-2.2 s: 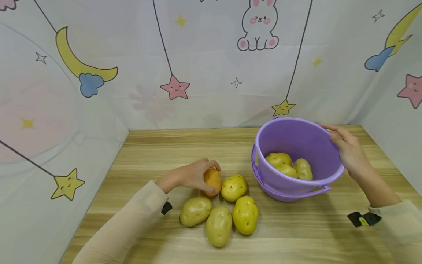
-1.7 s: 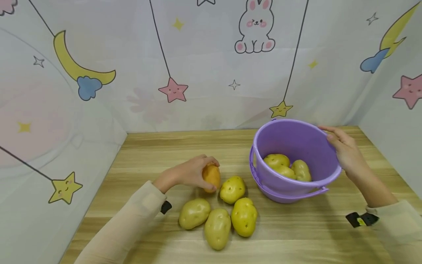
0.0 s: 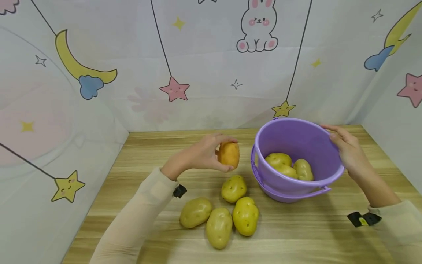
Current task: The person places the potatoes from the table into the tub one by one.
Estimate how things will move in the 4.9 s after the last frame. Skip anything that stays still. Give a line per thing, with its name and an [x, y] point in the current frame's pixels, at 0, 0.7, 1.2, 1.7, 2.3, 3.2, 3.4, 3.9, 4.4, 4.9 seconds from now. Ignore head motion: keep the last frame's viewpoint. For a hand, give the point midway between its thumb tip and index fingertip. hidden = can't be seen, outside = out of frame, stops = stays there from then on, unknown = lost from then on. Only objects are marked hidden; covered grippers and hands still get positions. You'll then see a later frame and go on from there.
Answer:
orange potato: [228, 155] [236, 147] [247, 143] [258, 137] [271, 139] [271, 160] stops
left hand: [231, 155] [239, 146] [250, 142] [262, 138] [274, 140] [267, 142] [260, 141] [251, 144] [237, 151] [226, 161]

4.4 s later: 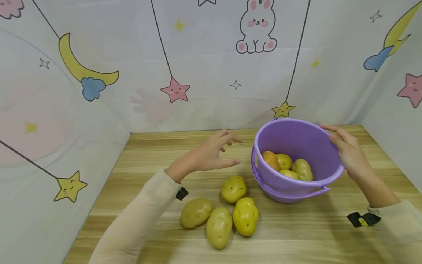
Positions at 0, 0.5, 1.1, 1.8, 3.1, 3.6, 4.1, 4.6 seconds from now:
pale tan oval potato: [196, 213] [196, 213] [196, 213] [196, 213] [198, 210] [198, 209] [198, 205] [198, 201]
left hand: [237, 151] [226, 161] [212, 173] [201, 197] [202, 209] [202, 206] [201, 203] [201, 199]

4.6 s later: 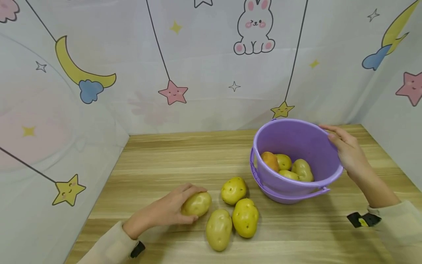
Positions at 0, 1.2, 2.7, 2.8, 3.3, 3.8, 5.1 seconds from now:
pale tan oval potato: [196, 205] [207, 189] [238, 166] [241, 164] [258, 158] [272, 154] [295, 159]
left hand: [199, 202] [210, 185] [241, 165] [244, 163] [261, 158] [274, 154] [295, 155]

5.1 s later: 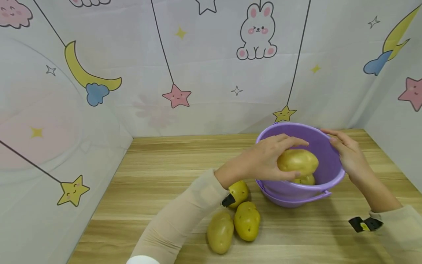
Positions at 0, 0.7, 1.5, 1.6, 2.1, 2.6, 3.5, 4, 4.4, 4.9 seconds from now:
pale tan oval potato: [297, 162] [306, 179] stops
left hand: [297, 158] [289, 154] [275, 154] [273, 153] [254, 150] [244, 155] [242, 171] [241, 181] [242, 188] [242, 194]

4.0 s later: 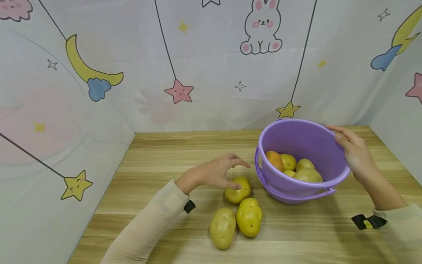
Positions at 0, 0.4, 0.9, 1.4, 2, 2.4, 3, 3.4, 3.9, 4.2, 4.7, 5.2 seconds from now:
yellow potato with dark spots: [237, 189] [237, 189] [239, 189] [240, 190] [240, 190] [240, 188] [239, 185] [238, 181] [239, 178] [239, 177] [239, 171] [236, 164]
left hand: [241, 176] [241, 183] [241, 189] [241, 193] [240, 193] [240, 190] [240, 186] [240, 183] [240, 180] [241, 179] [241, 173] [239, 166]

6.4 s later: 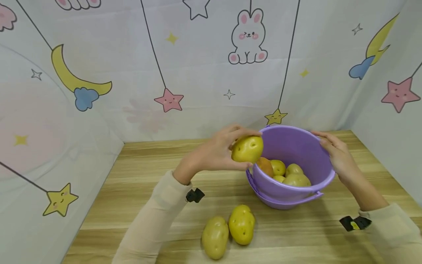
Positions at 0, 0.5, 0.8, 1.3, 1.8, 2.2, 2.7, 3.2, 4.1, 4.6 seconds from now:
yellow potato with dark spots: [247, 150] [266, 152] [272, 152] [277, 155] [278, 156] [283, 163] stops
left hand: [251, 151] [270, 153] [276, 153] [281, 156] [281, 157] [278, 156] [272, 156] [264, 155] [244, 160] [233, 170]

